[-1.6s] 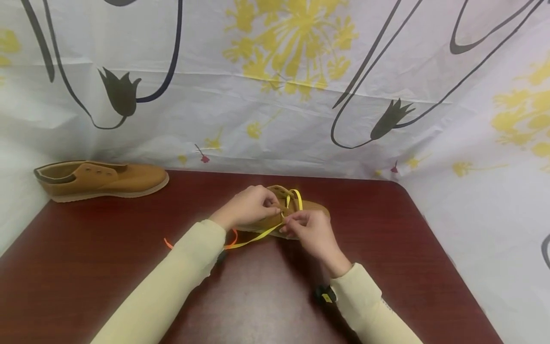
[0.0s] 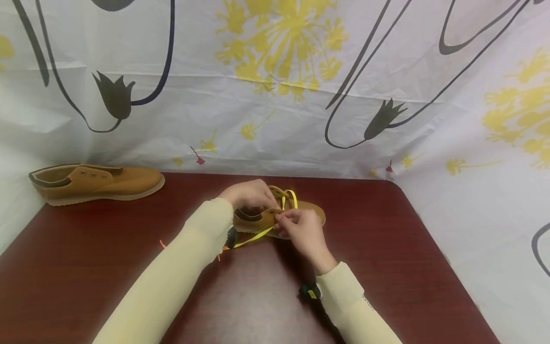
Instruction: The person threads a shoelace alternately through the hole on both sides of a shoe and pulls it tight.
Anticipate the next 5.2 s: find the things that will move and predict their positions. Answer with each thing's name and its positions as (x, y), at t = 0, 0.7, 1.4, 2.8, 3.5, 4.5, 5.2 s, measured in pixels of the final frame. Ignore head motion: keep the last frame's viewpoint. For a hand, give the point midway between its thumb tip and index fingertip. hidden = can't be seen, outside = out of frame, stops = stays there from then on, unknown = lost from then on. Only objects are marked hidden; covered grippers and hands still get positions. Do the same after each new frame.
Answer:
left hand: (280, 210) (277, 196) (259, 169) (223, 152) (242, 182) stops
right hand: (281, 219) (291, 206) (307, 207) (294, 217) (278, 223) (241, 252) (254, 253)

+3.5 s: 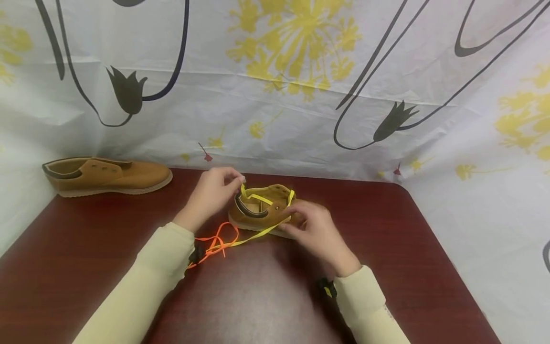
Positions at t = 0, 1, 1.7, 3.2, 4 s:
left hand: (250, 180) (247, 184) (251, 184) (285, 200) (296, 170)
right hand: (284, 223) (247, 250) (260, 251) (300, 180) (302, 173)

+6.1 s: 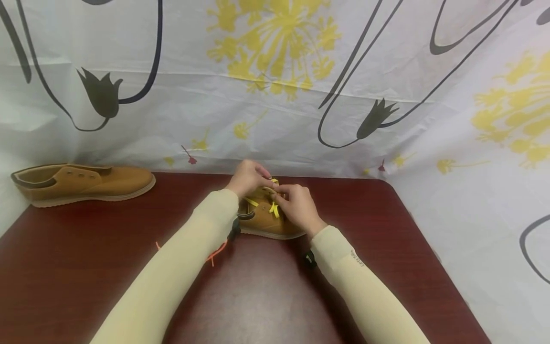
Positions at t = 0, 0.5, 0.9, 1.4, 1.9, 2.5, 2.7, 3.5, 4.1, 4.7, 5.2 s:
left hand: (278, 183) (279, 185) (281, 185) (279, 183) (272, 189) (271, 186) (271, 187) stops
right hand: (276, 192) (273, 194) (279, 198) (274, 198) (276, 200) (275, 187) (274, 181) (270, 164) (270, 149) (276, 155) (277, 186)

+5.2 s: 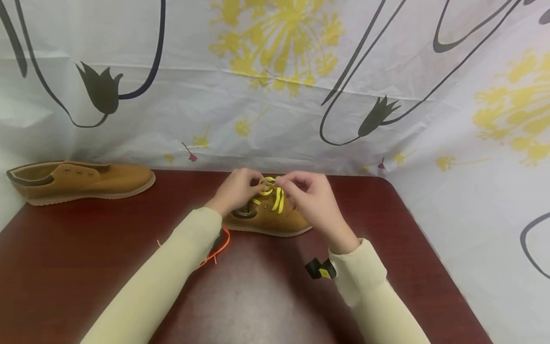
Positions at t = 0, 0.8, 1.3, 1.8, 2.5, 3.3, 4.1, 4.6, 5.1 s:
left hand: (273, 189) (265, 179) (284, 189) (275, 186) (270, 192) (272, 196) (271, 199) stops
right hand: (282, 184) (291, 196) (285, 195) (278, 199) (273, 206) (276, 211) (275, 211) (277, 210) (270, 215)

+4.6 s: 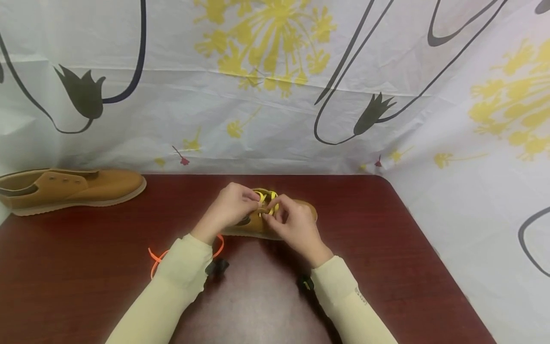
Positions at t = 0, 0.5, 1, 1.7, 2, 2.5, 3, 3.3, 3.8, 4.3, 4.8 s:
yellow shoelace: (266, 199) (267, 198) (267, 199) (266, 200) (266, 200) (267, 204) (266, 208) (265, 210) stops
left hand: (265, 203) (263, 206) (266, 208) (263, 211) (262, 213) (260, 218) (260, 217) (260, 217) (259, 217) (246, 199) (240, 203)
right hand: (272, 214) (264, 218) (266, 220) (262, 222) (263, 222) (268, 232) (274, 252) (278, 270) (275, 283) (268, 282) (268, 279)

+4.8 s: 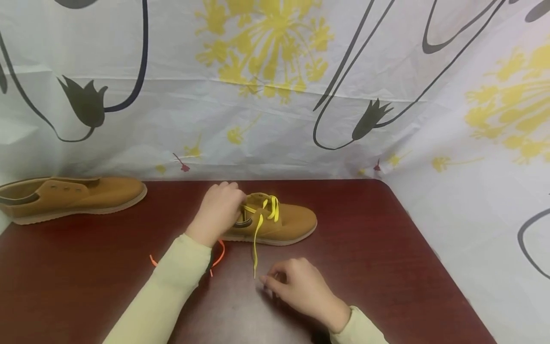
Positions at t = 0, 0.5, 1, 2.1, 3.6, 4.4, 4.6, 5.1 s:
left hand: (241, 208) (241, 201) (233, 189) (247, 190) (263, 201) (264, 200) (263, 201) (261, 194)
right hand: (269, 284) (272, 278) (276, 235) (270, 196) (269, 195) (267, 194) (265, 194) (268, 190)

